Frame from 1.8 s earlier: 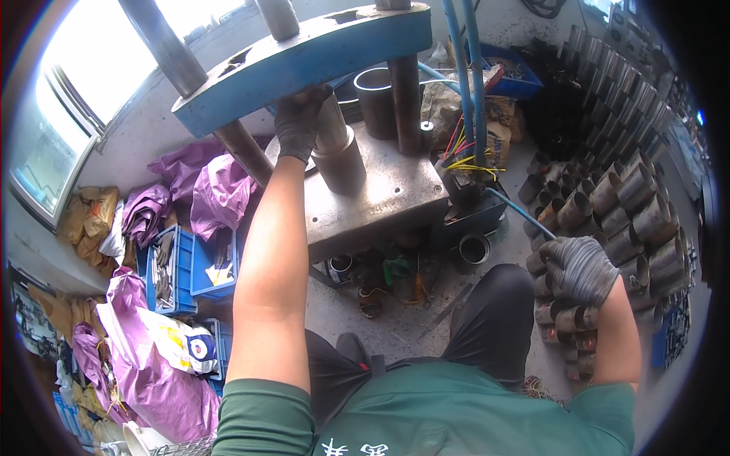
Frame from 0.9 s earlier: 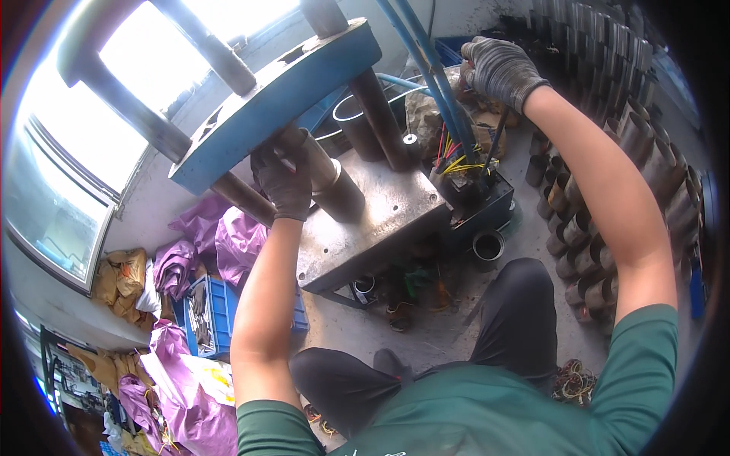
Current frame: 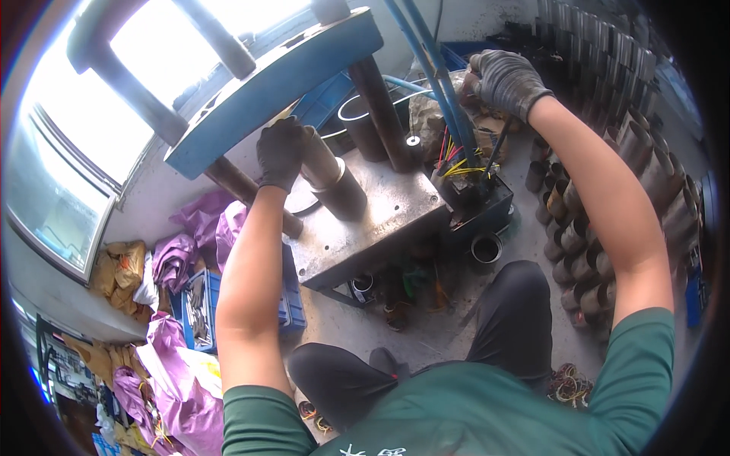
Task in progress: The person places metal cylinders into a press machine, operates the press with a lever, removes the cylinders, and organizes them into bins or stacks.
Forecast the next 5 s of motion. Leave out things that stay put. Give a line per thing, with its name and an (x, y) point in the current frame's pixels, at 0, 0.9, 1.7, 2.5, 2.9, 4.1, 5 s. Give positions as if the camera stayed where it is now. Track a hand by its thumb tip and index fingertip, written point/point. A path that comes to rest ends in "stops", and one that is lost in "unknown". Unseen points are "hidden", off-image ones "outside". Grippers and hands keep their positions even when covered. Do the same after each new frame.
blue press lever with ball knob: (500, 139) (510, 142) (512, 146) (512, 201) stops
thin steel motor shell: (317, 161) (314, 159) (320, 152) (299, 232) (268, 240) (118, 370) hidden
left hand: (304, 128)/(295, 131) (312, 154)/(302, 151) (321, 149)/(309, 150) (322, 230)/(309, 234) (306, 231)/(294, 238) (182, 337)/(186, 337) (321, 229)/(322, 227)
right hand: (466, 76)/(479, 72) (480, 78)/(489, 79) (486, 84)/(495, 78) (497, 236)/(483, 219) (446, 264)/(436, 264) (442, 273)/(436, 263) (326, 195)/(310, 173)

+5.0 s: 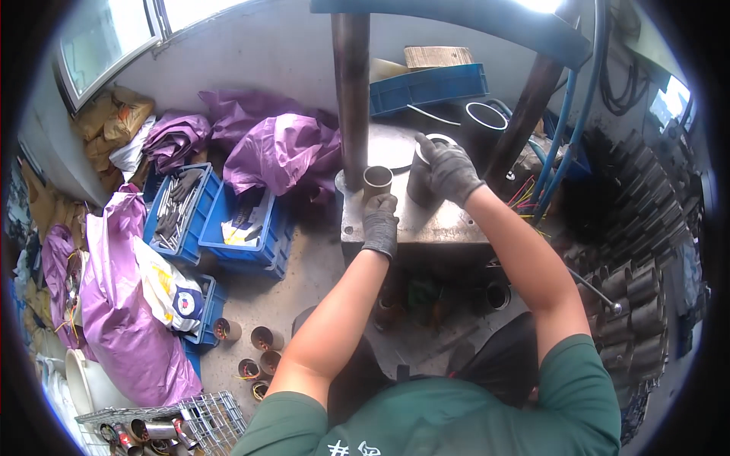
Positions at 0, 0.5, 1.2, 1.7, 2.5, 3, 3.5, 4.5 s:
large thick steel die cylinder: (428, 174) (444, 185) (460, 226) (458, 230) (481, 234) (487, 245) (476, 235) (426, 211)
rusty thick steel punch cylinder: (439, 142) (468, 170) hidden hidden hidden hidden hidden (498, 228)
copper stator coil with yellow wires: hidden hidden (428, 207) (361, 209) (368, 218) stops
left hand: (393, 198)/(391, 196) (407, 200)/(403, 197) (434, 212)/(424, 189) (369, 208)/(363, 193) (405, 251)/(407, 226) (453, 292)/(460, 269) (468, 277)/(479, 251) (455, 229)/(465, 221)
right hand: (425, 171)/(423, 141) (442, 197)/(450, 154) (481, 229)/(487, 194) (484, 214)/(486, 193) (508, 218)/(508, 207) (522, 215)/(512, 209) (515, 218)/(508, 202) (516, 220)/(520, 216)

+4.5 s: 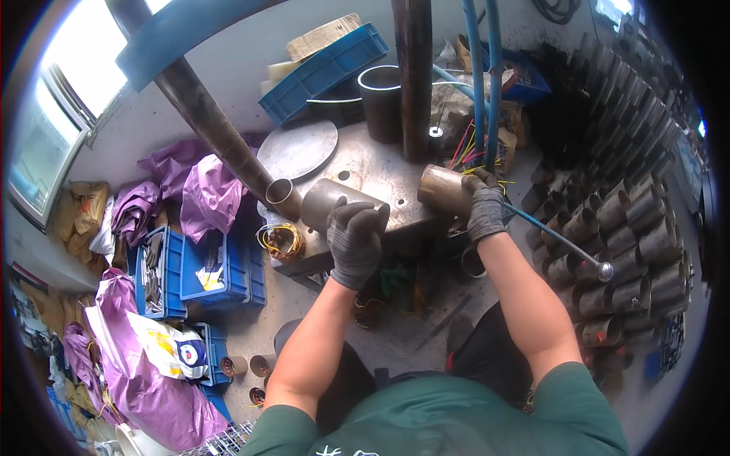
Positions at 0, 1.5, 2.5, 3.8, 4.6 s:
large thick steel die cylinder: (340, 210) (337, 158) stops
rusty thick steel punch cylinder: (447, 190) (409, 165) stops
copper stator coil with yellow wires: (282, 241) (287, 239) (412, 244) (530, 411) hidden
left hand: (374, 220)/(374, 211) (296, 259)/(285, 244) (377, 280)/(386, 267) (339, 298)/(338, 293) (331, 295)/(329, 289)
right hand: (462, 177)/(468, 170) (412, 231)/(406, 221) (424, 251)/(426, 232) (531, 418)/(537, 416) (492, 429)/(491, 425)

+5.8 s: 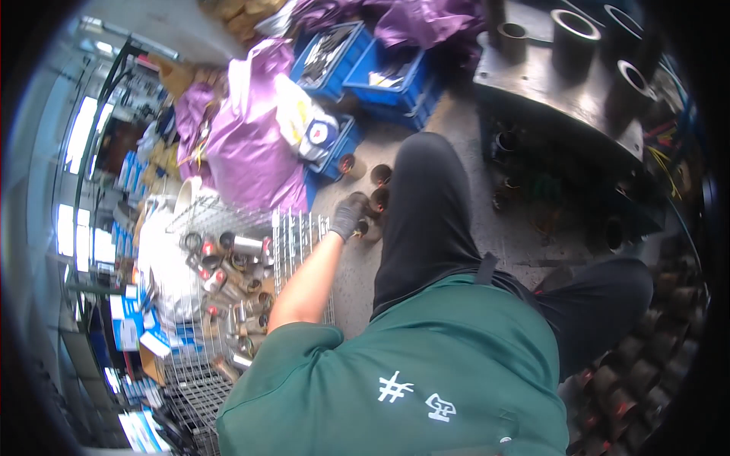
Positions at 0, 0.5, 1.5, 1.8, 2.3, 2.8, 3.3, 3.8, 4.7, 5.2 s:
thin steel motor shell: (367, 230) (367, 230) (368, 231) (377, 247) (380, 99) (574, 118) (604, 56) (595, 11) (580, 3) (580, 3)
rusty thick steel punch cylinder: (627, 93) (627, 93) (627, 93) (627, 93) (627, 93) (627, 93) (627, 93) (627, 93) (627, 93) (634, 115)
left hand: (368, 203)/(371, 201) (403, 288)/(398, 281) (373, 243)/(366, 237) (376, 247)/(369, 252) (349, 116)/(364, 104) (539, 101)/(556, 111) (583, 126)/(571, 93) (569, 202)/(571, 190) (566, 205)/(571, 191) (562, 209)/(568, 192)
right hand: (592, 367)/(604, 365) (651, 272)/(655, 258) (611, 230)/(605, 222) (607, 227)/(601, 216) (569, 192)/(563, 170) (595, 164)/(622, 121) (627, 90)/(652, 68) unknown

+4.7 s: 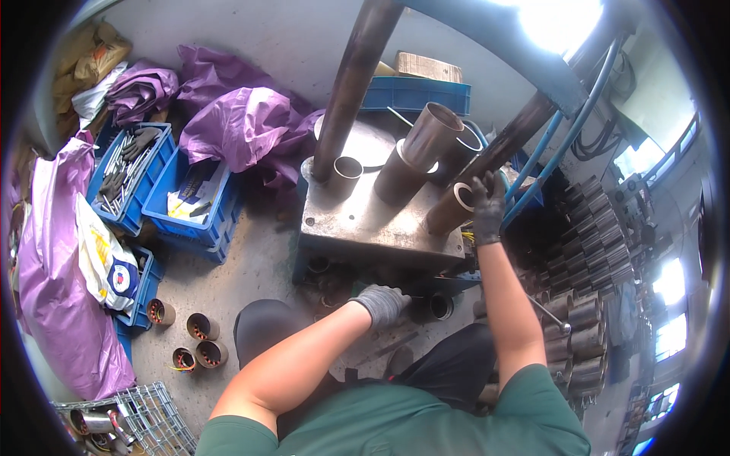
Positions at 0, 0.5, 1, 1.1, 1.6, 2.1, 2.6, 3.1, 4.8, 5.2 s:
blue press lever with ball knob: (541, 308) (541, 308) (541, 308) (541, 308) (541, 308) (541, 308) (541, 308) (563, 303) (537, 312) (536, 310)
small steel spacer sleeve: (343, 177) (343, 177) (343, 177) (343, 177) (343, 177) (343, 177) (341, 179) (339, 185) (429, 64) (432, 71)
rusty thick steel punch cylinder: (452, 209) (453, 218) (477, 181) (493, 148) (472, 98) (464, 102) (452, 106) (452, 106) (425, 100) (429, 106)
left hand: (401, 322)/(400, 305) (397, 324)/(396, 306) (394, 319)/(395, 306) (399, 322)/(397, 307) (406, 319)/(404, 304) (415, 278)/(417, 253) (351, 196)/(340, 175) (335, 175)/(342, 169) (445, 92)/(415, 63) (450, 99)/(420, 70)
right hand: (470, 179)/(486, 168) (436, 217)/(470, 207) (469, 187)/(497, 163) (498, 148)/(510, 129) (456, 85)/(469, 79) (461, 94)/(466, 86) (529, 271)/(527, 257) (531, 321)/(534, 305) (501, 356)/(505, 362) (501, 357)/(506, 363)

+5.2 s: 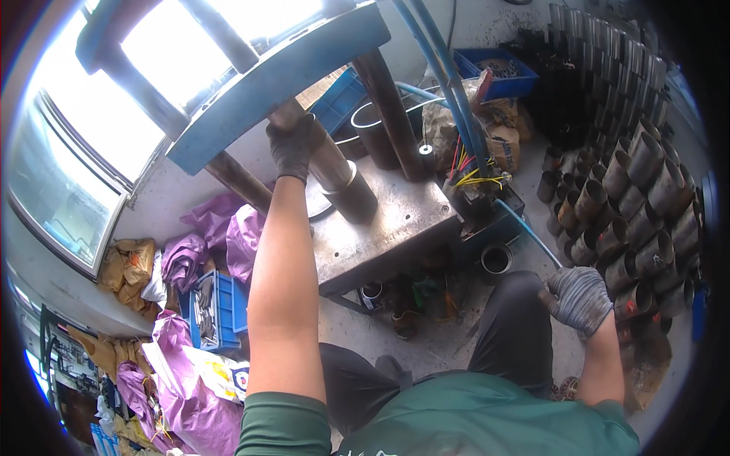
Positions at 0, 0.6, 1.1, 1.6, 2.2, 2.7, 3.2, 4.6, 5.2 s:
blue press lever with ball knob: (528, 231) (528, 231) (527, 230) (529, 223) (513, 154) (512, 161) (521, 167) (551, 205) (551, 205)
thin steel motor shell: (328, 165) (328, 165) (328, 165) (328, 165) (328, 165) (328, 165) (328, 165) (348, 280) (359, 276)
small steel spacer sleeve: (286, 115) (293, 122) (298, 128) (304, 131) (306, 126) (337, 223) (318, 244) (307, 243) (307, 243)
rusty thick steel punch cylinder: (311, 136) (314, 137) hidden hidden hidden hidden hidden (333, 176) (333, 176)
left hand: (315, 116)/(284, 120) (320, 124)/(290, 126) (321, 129)/(290, 130) (327, 132)/(293, 130) (329, 133)/(297, 118) (336, 207)/(314, 186) (320, 212)/(298, 196) (307, 281)/(347, 254) (369, 286)/(345, 257)
right hand: (544, 294)/(560, 295) (544, 294)/(560, 294) (546, 295)/(561, 293) (549, 276)/(560, 269) (482, 77)/(495, 75) (473, 88)/(488, 95) (488, 105)/(510, 109) (411, 293)/(406, 278) (406, 269)/(401, 264)

